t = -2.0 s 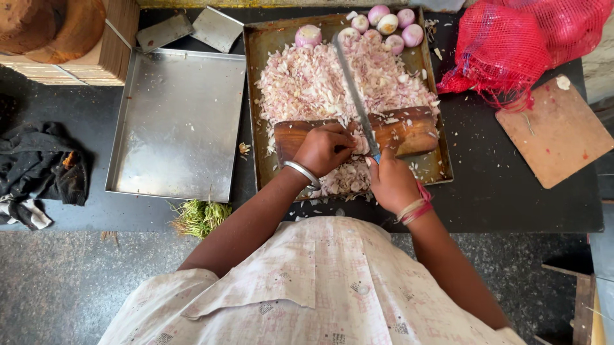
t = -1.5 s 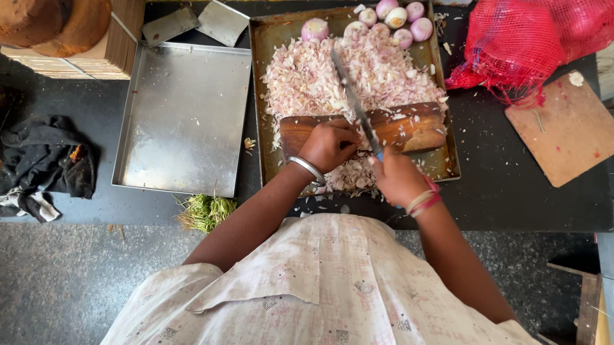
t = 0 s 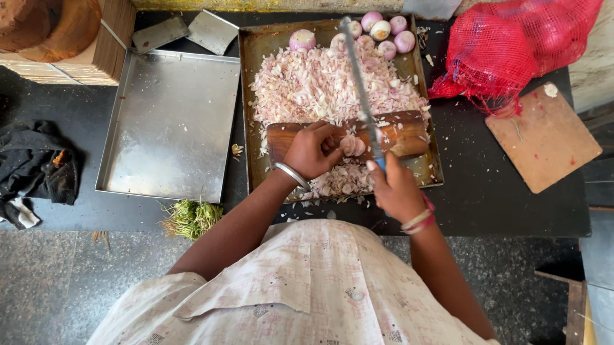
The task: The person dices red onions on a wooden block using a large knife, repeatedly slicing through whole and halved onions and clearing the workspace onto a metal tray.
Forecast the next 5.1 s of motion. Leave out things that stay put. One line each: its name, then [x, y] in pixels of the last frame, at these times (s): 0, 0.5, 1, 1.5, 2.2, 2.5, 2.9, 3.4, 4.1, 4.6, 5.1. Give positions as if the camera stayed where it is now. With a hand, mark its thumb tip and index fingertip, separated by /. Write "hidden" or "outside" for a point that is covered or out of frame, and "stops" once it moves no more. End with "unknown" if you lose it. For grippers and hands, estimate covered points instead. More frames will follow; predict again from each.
long knife with blue handle: [364, 101] [380, 114] [356, 116] [355, 122] [347, 115] [343, 115] [348, 112] [346, 113] [340, 115] [335, 117] [357, 106]
left hand: [342, 151]/[343, 132] [358, 147]/[358, 123] [351, 153]/[349, 132] [346, 156]/[345, 138] [347, 154]/[342, 146] [345, 154]/[343, 145] [343, 152]/[342, 146] [342, 153]/[342, 150] [340, 154]/[342, 150] [340, 155]/[342, 152] [347, 155]/[343, 142]
right hand: [370, 166]/[378, 172] [384, 169]/[396, 177] [370, 173]/[381, 167] [369, 178]/[382, 177] [363, 172]/[375, 170] [364, 171]/[378, 172] [363, 166]/[377, 166] [361, 169]/[375, 168] [357, 170]/[368, 173] [350, 173]/[364, 176] [364, 164]/[373, 171]

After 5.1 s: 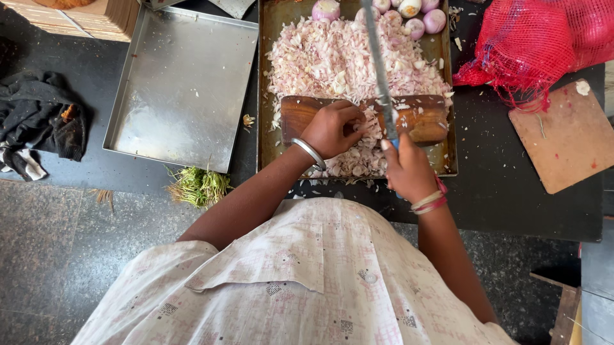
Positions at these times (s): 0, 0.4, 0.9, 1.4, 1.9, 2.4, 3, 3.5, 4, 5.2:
long knife with blue handle: [382, 81] [391, 88] [392, 92] [373, 100] [366, 97] [356, 94] [356, 86] [371, 86] [360, 86] [360, 96]
left hand: [365, 133]/[362, 120] [377, 139]/[371, 101] [368, 130]/[371, 106] [357, 128]/[360, 111] [357, 125]/[359, 113] [358, 123]/[356, 113] [360, 121]/[359, 112] [356, 131]/[358, 105] [356, 125]/[357, 117] [353, 124]/[356, 120]
right hand: [382, 144]/[389, 153] [389, 154]/[395, 161] [389, 156]/[397, 165] [380, 162]/[393, 162] [368, 160]/[382, 159] [369, 155]/[385, 153] [368, 149]/[383, 150] [376, 144]/[391, 143] [372, 146]/[391, 140] [365, 151]/[378, 154]

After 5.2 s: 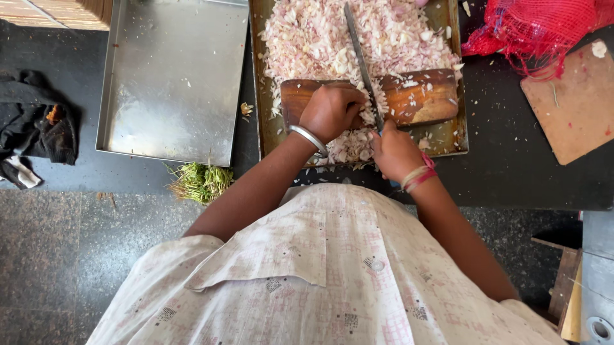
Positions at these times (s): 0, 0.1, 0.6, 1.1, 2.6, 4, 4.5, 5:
long knife with blue handle: [365, 74] [368, 70] [356, 66] [362, 71] [354, 70] [350, 71] [362, 74] [333, 79]
sliced red onion half: [372, 103] [368, 103] [373, 101] [370, 101] [369, 100] [364, 94] [370, 96] [369, 84]
left hand: [359, 106]/[362, 102] [358, 105]/[362, 99] [359, 104]/[361, 100] [358, 111]/[360, 89] [357, 101]/[358, 93] [349, 86]/[348, 84] [352, 89]/[348, 80] [341, 82]/[321, 44]
right hand: [372, 134]/[386, 136] [374, 131]/[387, 138] [366, 125]/[382, 124] [382, 134]/[390, 128] [368, 130]/[383, 130] [370, 137]/[382, 133] [385, 141]/[400, 122] [368, 132]/[380, 132]

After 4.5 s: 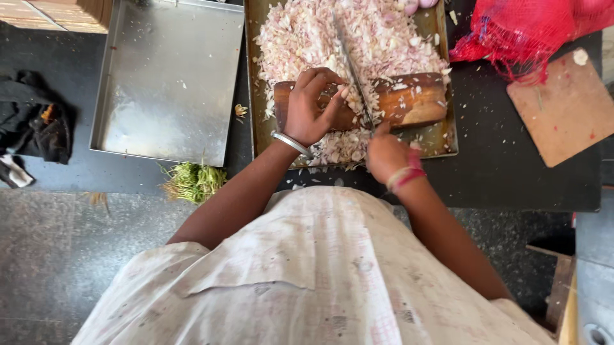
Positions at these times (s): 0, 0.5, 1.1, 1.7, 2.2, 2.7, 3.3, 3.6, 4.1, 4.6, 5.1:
long knife with blue handle: [354, 77] [325, 82] [362, 103] [359, 32] [350, 43] [408, 40] [382, 49] [340, 55] [306, 78] [309, 64] [303, 69]
sliced red onion half: [360, 100] [359, 88] [373, 78] hidden hidden hidden hidden hidden hidden hidden hidden
small pale onion piece: hidden hidden hidden hidden hidden outside [335, 90] [316, 104] [310, 110] stops
left hand: [343, 92]/[339, 83] [331, 85]/[310, 47] [330, 84]/[312, 46] [344, 88]/[323, 47] [327, 77]/[308, 38] outside [326, 99]/[326, 97] [322, 115]/[321, 86] [313, 114]/[312, 103] stops
right hand: [378, 143]/[392, 124] [361, 135]/[372, 134] [405, 152]/[412, 150] [432, 53]/[441, 41] [376, 118]/[385, 120] [395, 130]/[402, 139] [375, 132]/[382, 132] [360, 132]/[371, 129] [345, 137]/[355, 123] [342, 130]/[351, 115] [339, 132]/[351, 123]

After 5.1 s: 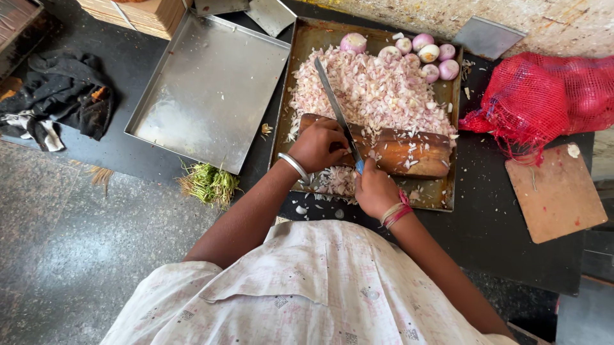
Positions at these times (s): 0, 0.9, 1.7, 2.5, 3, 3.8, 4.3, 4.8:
long knife with blue handle: [339, 115] [340, 118] [344, 114] [418, 113] [434, 101] [384, 119] [367, 120] [369, 119]
large peeled red onion: [353, 44] [353, 44] [353, 44] [353, 44] [378, 28] [362, 158] [363, 153] [366, 151]
left hand: [342, 153]/[344, 148] [341, 153]/[341, 147] [341, 153]/[344, 146] [356, 75]/[353, 59] [387, 33]/[376, 5] [361, 177]/[363, 138] [360, 166]/[360, 140] [362, 165]/[360, 143]
right hand: [357, 175]/[369, 169] [359, 174]/[371, 169] [359, 171]/[369, 165] [414, 180]/[417, 190] [420, 174]/[421, 179] [386, 184]/[393, 188] [374, 193]/[386, 182] [370, 196]/[388, 186]

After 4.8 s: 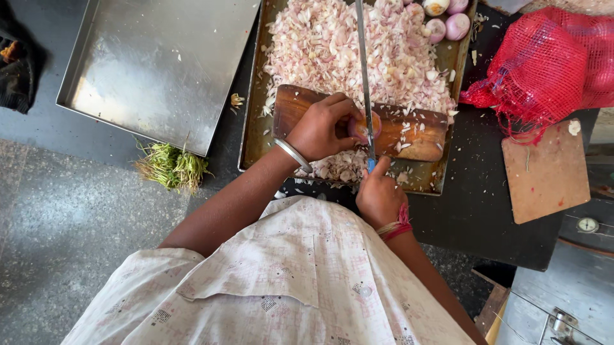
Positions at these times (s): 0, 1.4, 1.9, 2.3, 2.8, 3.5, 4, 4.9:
long knife with blue handle: [366, 86] [363, 103] [357, 97] [365, 83] [335, 67] [346, 130] [340, 137] [335, 98]
large peeled red onion: [364, 127] [359, 126] [344, 131] [346, 131] [348, 126] [343, 127] [344, 129] [349, 129]
left hand: [359, 143]/[357, 119] [359, 129]/[340, 107] [336, 133]/[327, 117] [334, 122]/[334, 120] [336, 116]/[337, 104] [332, 114]/[337, 104] [334, 114]/[337, 106] [330, 122]/[330, 124]
right hand: [364, 173]/[384, 162] [366, 167]/[376, 161] [365, 164]/[365, 166] [360, 148]/[362, 150] [343, 147]/[354, 133] [336, 151]/[346, 155] [335, 153]/[347, 152] [333, 157]/[346, 152]

